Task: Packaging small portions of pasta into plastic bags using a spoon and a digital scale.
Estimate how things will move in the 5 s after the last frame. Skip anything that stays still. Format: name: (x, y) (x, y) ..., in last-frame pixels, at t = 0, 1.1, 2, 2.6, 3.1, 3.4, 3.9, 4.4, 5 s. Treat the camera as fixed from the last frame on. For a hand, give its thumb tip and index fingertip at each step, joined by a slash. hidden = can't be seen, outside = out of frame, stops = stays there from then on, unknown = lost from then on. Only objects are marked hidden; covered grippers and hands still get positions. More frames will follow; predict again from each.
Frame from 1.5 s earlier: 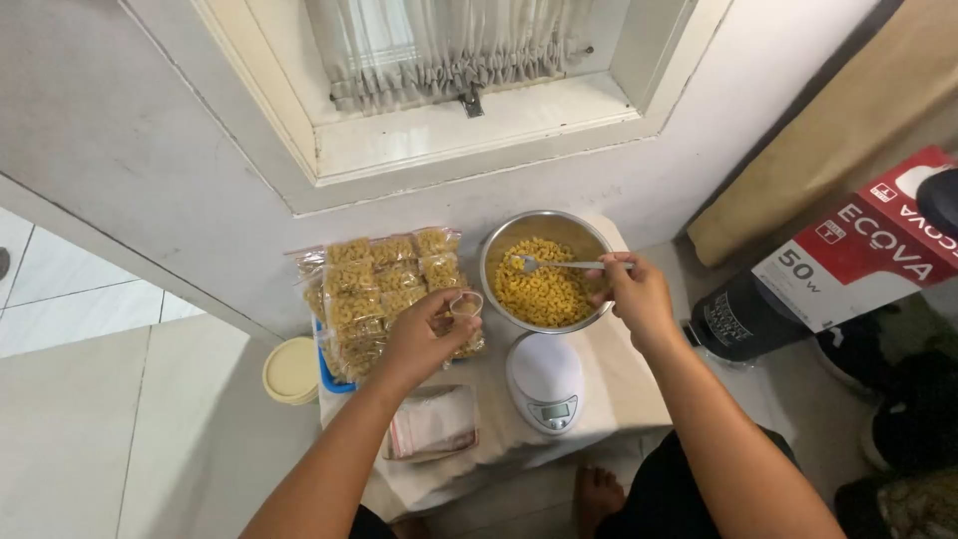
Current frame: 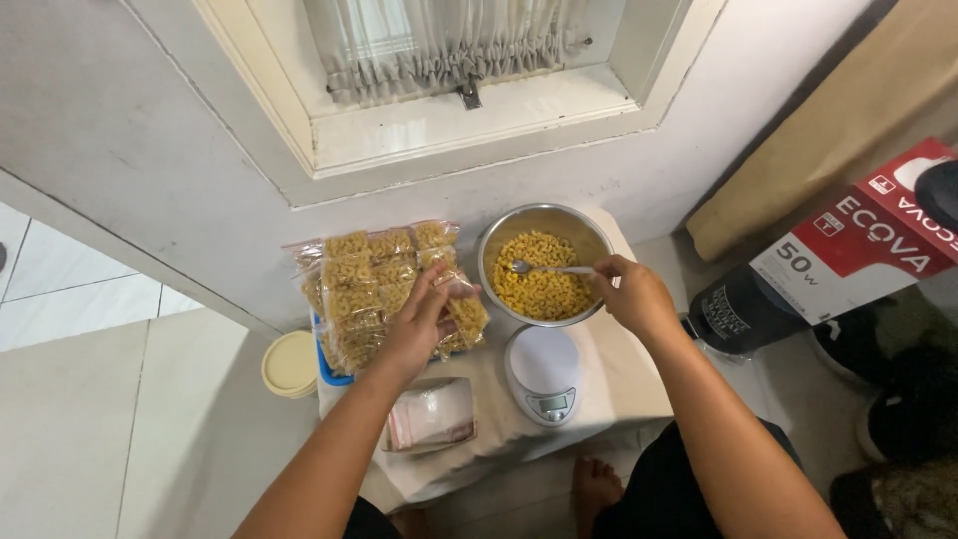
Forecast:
small zip bag of pasta: (464, 307) (529, 361) (522, 343) (521, 343) (521, 342) (519, 341) (529, 355) (540, 359) (538, 351)
left hand: (437, 288)/(444, 264) (515, 345)/(523, 339) (507, 328)/(512, 323) (504, 327)/(510, 324) (504, 326)/(509, 323) (503, 326)/(508, 322) (512, 334)/(516, 329) (525, 349)/(523, 338) (514, 340)/(508, 326)
right hand: (600, 283)/(602, 273) (541, 348)/(543, 344) (596, 453)/(565, 410) (595, 452)/(562, 406) (595, 452)/(563, 404) (596, 454)/(562, 404) (568, 379)/(565, 362) (560, 342)/(559, 343) (567, 335)/(564, 329)

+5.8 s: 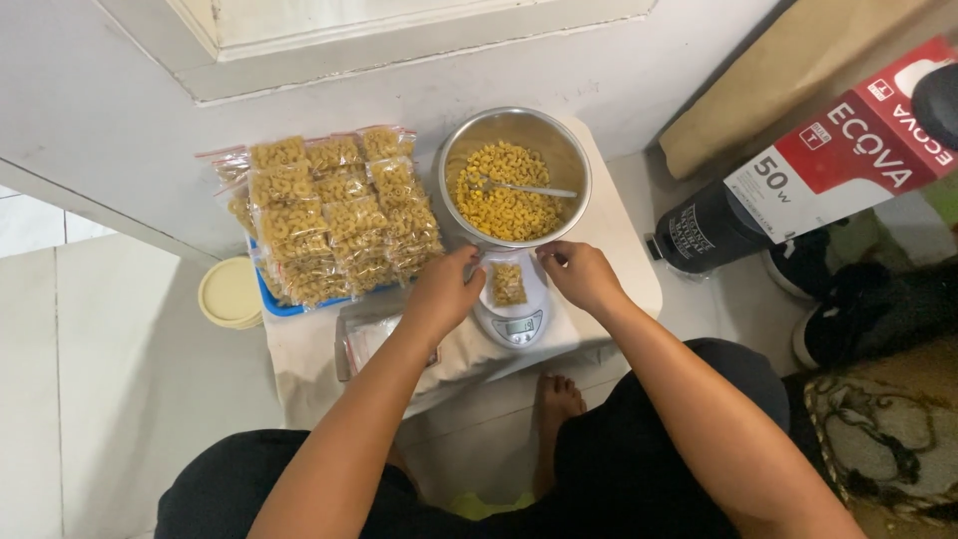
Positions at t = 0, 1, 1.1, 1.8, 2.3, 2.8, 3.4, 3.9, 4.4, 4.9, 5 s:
small zip bag of pasta: (507, 279) (507, 279) (507, 279) (516, 278) (519, 284) (521, 302) (518, 273) (478, 221) (425, 208) stops
left hand: (481, 272)/(474, 254) (485, 273)/(475, 250) (486, 275)/(478, 253) (505, 282)/(511, 271) (528, 333)/(526, 248) (530, 359)/(543, 265) (536, 329)/(531, 231) (510, 255)/(493, 187) (457, 237)/(432, 182) stops
right hand: (547, 259)/(543, 253) (548, 260)/(544, 255) (547, 262)/(544, 256) (539, 281)/(533, 268) (543, 268)/(537, 265) (533, 287)/(532, 295) (519, 245)/(509, 254) (540, 177)/(523, 158) (553, 205)/(556, 188) (555, 214)/(552, 206) (555, 205)/(551, 195)

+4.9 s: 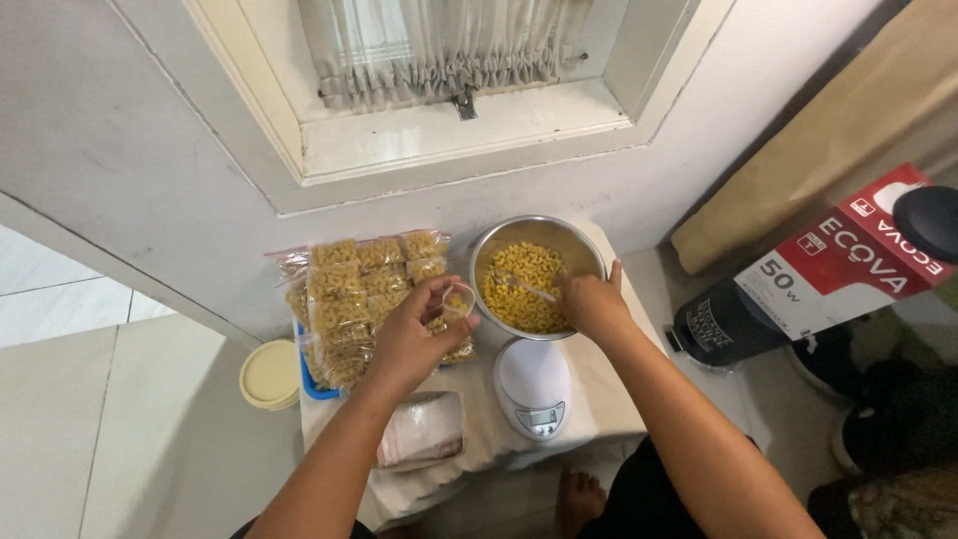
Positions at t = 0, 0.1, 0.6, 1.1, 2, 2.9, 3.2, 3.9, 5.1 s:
metal spoon: (540, 293) (541, 289) (545, 289) (542, 272) (553, 285) (539, 298) stops
small zip bag of pasta: (457, 305) (457, 304) (455, 305) (457, 309) (457, 308) (507, 353) (527, 378) stops
left hand: (479, 326)/(460, 282) (476, 327)/(459, 282) (477, 324)/(458, 284) (476, 325)/(462, 285) (472, 309)/(464, 275) (498, 334)/(521, 317) (510, 361)/(513, 351) (506, 366)/(511, 353) (493, 354)/(490, 336)
right hand: (567, 303)/(564, 296) (567, 295)/(563, 286) (571, 291)/(562, 293) (586, 279)/(572, 278) (593, 294)/(576, 279) (529, 349)/(526, 343) (541, 358)/(541, 361) (551, 357)/(548, 355) (588, 346)/(593, 342)

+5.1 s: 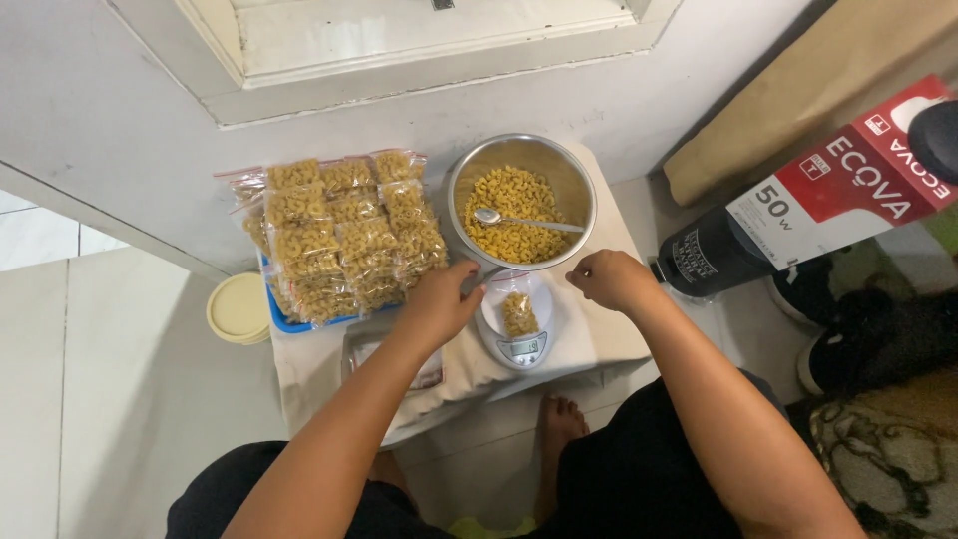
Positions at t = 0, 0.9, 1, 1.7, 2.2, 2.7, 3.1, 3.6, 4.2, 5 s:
metal spoon: (528, 223) (528, 223) (528, 223) (528, 223) (528, 223) (528, 223) (531, 222) (531, 217) (530, 212) (523, 196)
small zip bag of pasta: (516, 307) (522, 310) (523, 313) (514, 302) (507, 299) (502, 285) (468, 245) (439, 231) (438, 231) (460, 238)
left hand: (477, 288)/(474, 269) (500, 308)/(506, 284) (503, 307)/(510, 285) (517, 327)/(512, 264) (517, 334)/(508, 271) (523, 322)/(505, 254) (493, 274)/(473, 229) (465, 251)/(445, 212) (464, 250)/(446, 212) (480, 256)/(466, 228)
right hand: (580, 279)/(584, 275) (561, 293)/(563, 288) (555, 301)/(554, 294) (525, 286)/(525, 288) (525, 270)/(509, 283) (523, 262)/(506, 264) (553, 225)/(557, 201) (555, 225)/(548, 217) (549, 219)/(547, 213) (565, 206)/(558, 198)

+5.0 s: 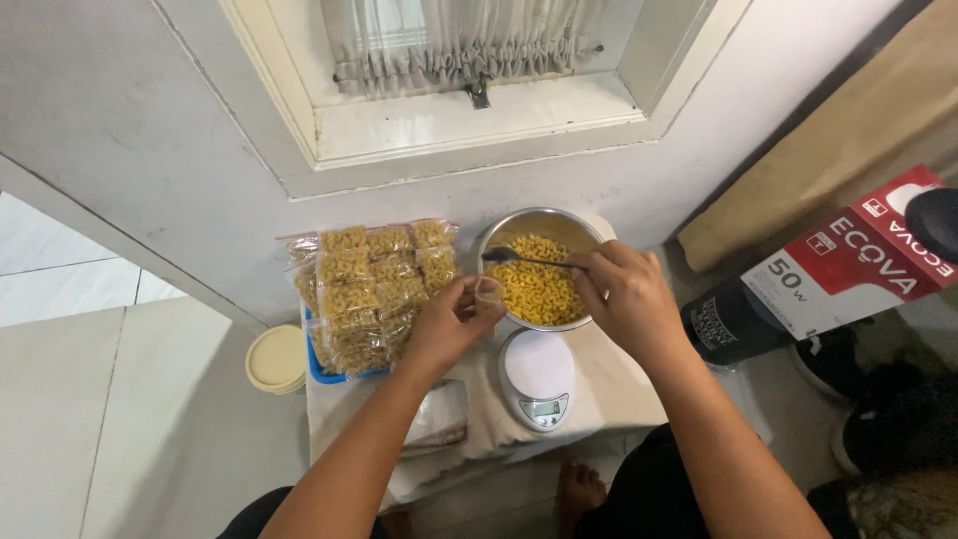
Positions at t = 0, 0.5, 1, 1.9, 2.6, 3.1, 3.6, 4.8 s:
metal spoon: (542, 262) (554, 281) stops
small zip bag of pasta: (486, 296) (484, 313) (490, 313) (534, 370) (533, 365) (533, 365) (533, 366) (490, 334)
left hand: (503, 313)/(492, 288) (489, 299)/(500, 274) (500, 307)/(508, 304) (521, 360)/(524, 353) (506, 340)/(495, 323) (506, 345)/(495, 326) (517, 364)/(514, 346) (500, 355)/(489, 326)
right hand: (579, 271)/(572, 265) (581, 297)/(571, 286) (591, 299)/(573, 289) (558, 362)/(553, 361) (572, 348)/(579, 350) (574, 348)/(581, 352) (563, 355)/(570, 355) (503, 334)/(500, 313)

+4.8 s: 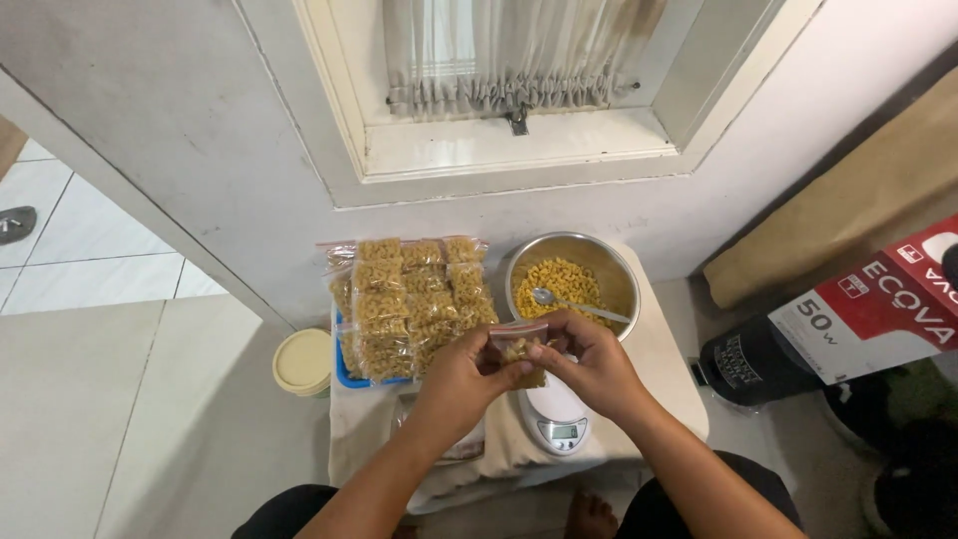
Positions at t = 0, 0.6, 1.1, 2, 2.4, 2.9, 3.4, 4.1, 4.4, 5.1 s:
small zip bag of pasta: (521, 353) (521, 363) (526, 372) (530, 363) (528, 369) (526, 356) (527, 353) (526, 367) (528, 363) (521, 348)
left hand: (529, 375)/(520, 345) (521, 352)/(521, 342) (520, 357)/(524, 350) (524, 361)/(528, 353) (520, 363)/(528, 352) (540, 385)/(532, 359) (537, 391)/(526, 368) (524, 367)/(525, 349) (530, 373)/(524, 333) (511, 354)/(507, 335)
right hand: (533, 354)/(530, 333) (533, 356)/(530, 342) (533, 352)/(530, 348) (540, 353)/(533, 351) (546, 358)/(539, 353) (536, 364)/(534, 325) (536, 363)/(536, 323) (540, 356)/(537, 344) (554, 340)/(550, 314) (529, 384)/(526, 333)

